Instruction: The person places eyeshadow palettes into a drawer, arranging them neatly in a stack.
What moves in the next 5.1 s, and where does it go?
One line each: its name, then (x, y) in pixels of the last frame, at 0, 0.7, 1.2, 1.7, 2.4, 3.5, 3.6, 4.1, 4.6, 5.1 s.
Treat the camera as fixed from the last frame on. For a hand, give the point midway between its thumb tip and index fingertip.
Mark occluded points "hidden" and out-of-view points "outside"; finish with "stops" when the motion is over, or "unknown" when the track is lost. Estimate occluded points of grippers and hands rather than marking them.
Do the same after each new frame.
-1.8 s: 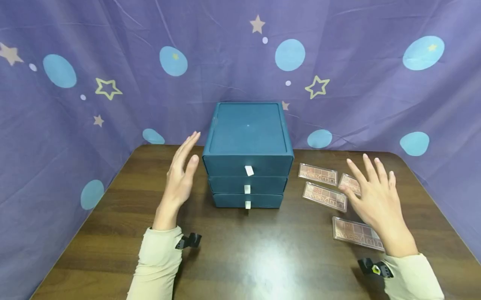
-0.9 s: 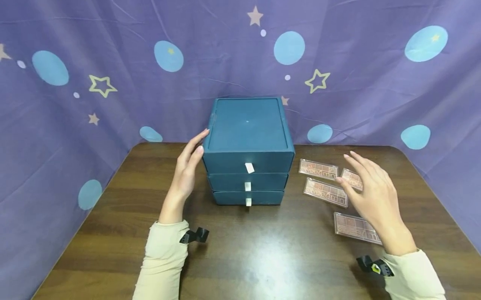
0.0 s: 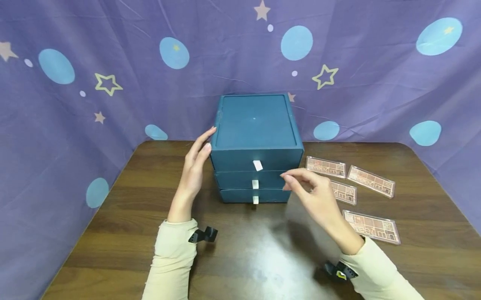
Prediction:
teal plastic drawer with white pull tab: (257, 160) (256, 159) (256, 164) (255, 173) (256, 187) (257, 196) stops
right hand: (278, 177) (250, 169) (249, 175) (250, 188) (252, 204) (257, 219) (261, 221) (297, 229) (340, 227) (367, 225)

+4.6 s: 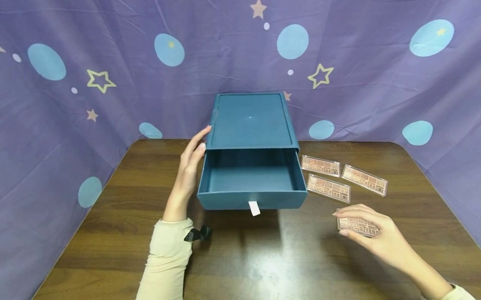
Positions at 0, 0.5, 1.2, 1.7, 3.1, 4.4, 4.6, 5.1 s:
clear-cased eyeshadow palette: (363, 225) (363, 225) (363, 224) (365, 224) (341, 190) (257, 175) (251, 178) (248, 179)
right hand: (335, 225) (361, 224) (357, 227) (359, 225) (338, 196) (255, 178) (248, 180) (243, 182)

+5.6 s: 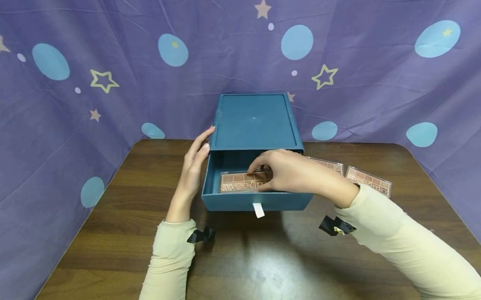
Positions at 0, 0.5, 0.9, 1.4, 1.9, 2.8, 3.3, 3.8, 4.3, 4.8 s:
clear-cased eyeshadow palette: (332, 191) (332, 191) (332, 191) (332, 191) (332, 191) (331, 188) (332, 189) (335, 187) (343, 183) (348, 178)
right hand: (247, 184) (251, 179) (289, 173) (324, 171) (331, 175) (322, 189) (322, 189) (327, 188) (334, 186) (341, 184)

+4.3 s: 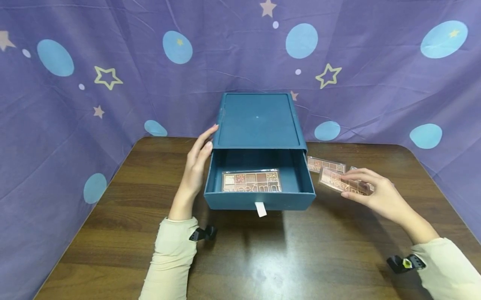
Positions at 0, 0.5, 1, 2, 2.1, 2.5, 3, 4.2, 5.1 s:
clear-cased eyeshadow palette: (346, 183) (350, 178) (347, 175) (299, 169) (292, 169) (272, 173) (261, 178) (257, 181) (257, 181)
right hand: (336, 186) (344, 184) (339, 179) (292, 175) (287, 175) (265, 178) (252, 181) (255, 170) (322, 164)

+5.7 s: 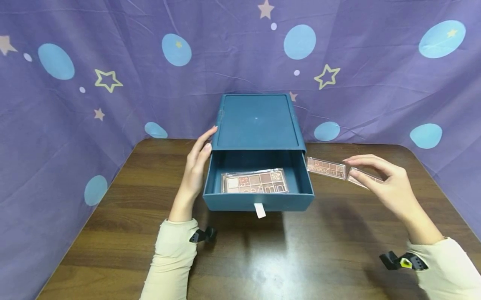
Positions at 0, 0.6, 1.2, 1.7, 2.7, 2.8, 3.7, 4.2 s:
right hand: (345, 169) (365, 173) (374, 179) (371, 180) (363, 182) (364, 182) (369, 182) (365, 184)

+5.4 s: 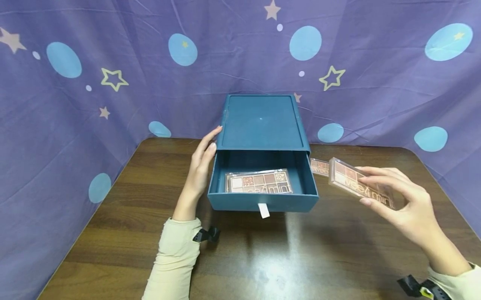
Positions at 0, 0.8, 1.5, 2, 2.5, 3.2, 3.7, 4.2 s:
clear-cased eyeshadow palette: (361, 184) (327, 175) (289, 171) (275, 170) (270, 179) (269, 182) stops
right hand: (354, 188) (319, 181) (281, 179) (266, 177) (262, 181) (291, 169) (322, 168) (319, 173)

